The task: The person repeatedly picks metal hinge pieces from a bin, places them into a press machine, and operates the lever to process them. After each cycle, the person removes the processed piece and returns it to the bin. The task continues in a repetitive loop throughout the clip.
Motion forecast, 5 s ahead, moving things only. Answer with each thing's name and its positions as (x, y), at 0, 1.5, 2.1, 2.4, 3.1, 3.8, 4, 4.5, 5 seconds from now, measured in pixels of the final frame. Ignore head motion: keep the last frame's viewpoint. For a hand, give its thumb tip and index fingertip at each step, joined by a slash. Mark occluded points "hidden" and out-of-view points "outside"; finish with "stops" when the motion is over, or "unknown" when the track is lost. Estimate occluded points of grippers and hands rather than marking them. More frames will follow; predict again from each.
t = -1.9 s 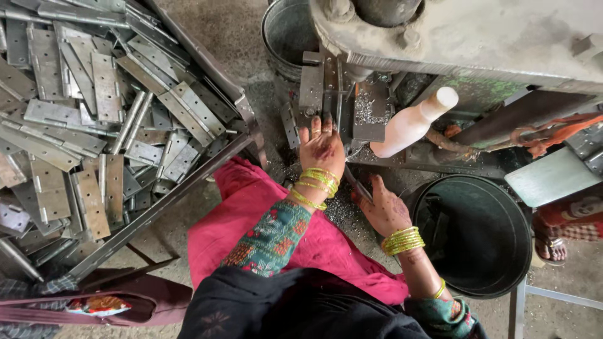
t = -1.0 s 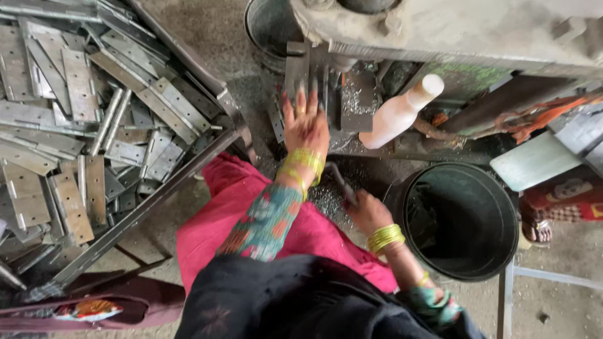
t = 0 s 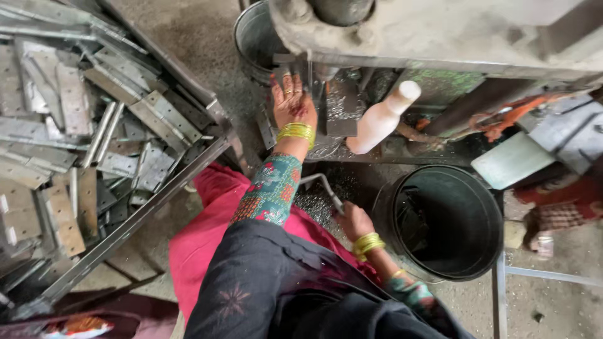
bent metal lever handle: (334, 196) (341, 156) (338, 196) (334, 200) (337, 195) (339, 196) (338, 195) (343, 193) (333, 189)
steel hinge: (301, 75) (313, 106) (311, 108) (310, 96) (302, 87) (306, 72) (305, 71) hidden hidden
left hand: (306, 100)/(299, 90) (307, 135)/(306, 125) (307, 133)/(306, 121) (311, 128)/(309, 118) (305, 113)/(301, 104) (306, 101)/(297, 85) (309, 97)/(298, 82) (251, 144)/(244, 128) (170, 129)/(155, 122)
right hand: (334, 214)/(344, 212) (363, 155)/(357, 147) (348, 219)/(356, 207) (342, 224)/(350, 209) (349, 222)/(356, 212) (344, 219)/(353, 210) (347, 219)/(356, 211) (350, 213)/(360, 201) (341, 202)/(348, 190)

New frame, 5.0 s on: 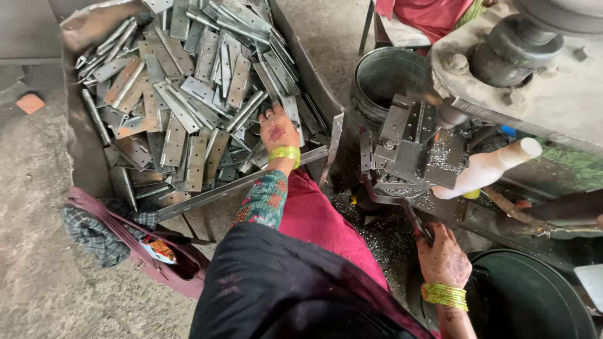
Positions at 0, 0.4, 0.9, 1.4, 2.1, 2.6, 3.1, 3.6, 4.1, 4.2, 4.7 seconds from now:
bent metal lever handle: (415, 220) (418, 222) (412, 215) (401, 234) (406, 222) (404, 224) (407, 240) (420, 228) (424, 227) (425, 218) (397, 236)
steel hinge: (289, 113) (322, 163) (406, 152) (413, 140) (416, 122) (415, 110) (419, 116) (419, 130) (413, 141) (415, 134) (407, 131)
left hand: (285, 119)/(277, 109) (314, 159)/(319, 146) (400, 182)/(398, 164) (401, 166)/(406, 151) (409, 149)/(412, 145) (395, 124)/(398, 114) (414, 135)/(415, 123) (431, 172)/(438, 163) (407, 175)/(405, 166) (410, 165)/(413, 160) (386, 152)/(389, 148)
right hand: (420, 236)/(430, 227) (418, 236)/(431, 229) (404, 235)/(427, 218) (395, 250)/(405, 255) (402, 245)/(413, 249) (401, 246)/(413, 250) (408, 257)/(421, 251) (438, 230)/(448, 217) (435, 224)/(446, 213) (427, 226)/(442, 214) (393, 253)/(405, 257)

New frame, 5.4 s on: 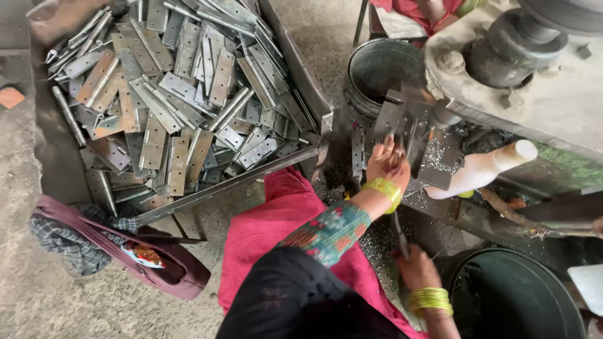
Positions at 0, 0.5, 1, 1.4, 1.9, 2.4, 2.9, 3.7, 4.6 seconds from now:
bent metal lever handle: (399, 234) (398, 221) (407, 226) (418, 226) (419, 223) (419, 221) (419, 227) (417, 230) (408, 216)
steel hinge: (407, 134) (400, 110) hidden hidden hidden hidden hidden hidden hidden
steel hinge: (256, 81) (256, 81) (256, 81) (256, 81) (256, 81) (288, 97) (350, 161) (429, 180) (425, 133)
left hand: (382, 145)/(386, 138) (385, 126)/(385, 116) (396, 156)/(400, 139) (299, 118)/(301, 101) (295, 119)/(303, 106) (291, 117)/(300, 107) (340, 167)/(336, 147) (398, 173)/(404, 161) (402, 166)/(402, 153)
right hand: (397, 251)/(407, 248) (396, 243)/(409, 241) (409, 243)/(423, 237) (437, 226)/(450, 216) (436, 228)/(448, 218) (435, 231)/(446, 219) (418, 231)/(432, 213) (431, 229)/(444, 208) (412, 237)/(422, 226)

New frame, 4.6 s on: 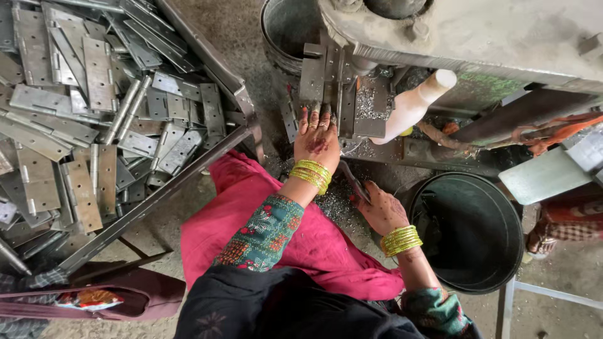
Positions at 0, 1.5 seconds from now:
steel hinge: (330, 102) (324, 71)
left hand: (333, 136)/(330, 122) (337, 105)/(333, 93)
right hand: (360, 200)/(367, 187) (350, 208)/(362, 208)

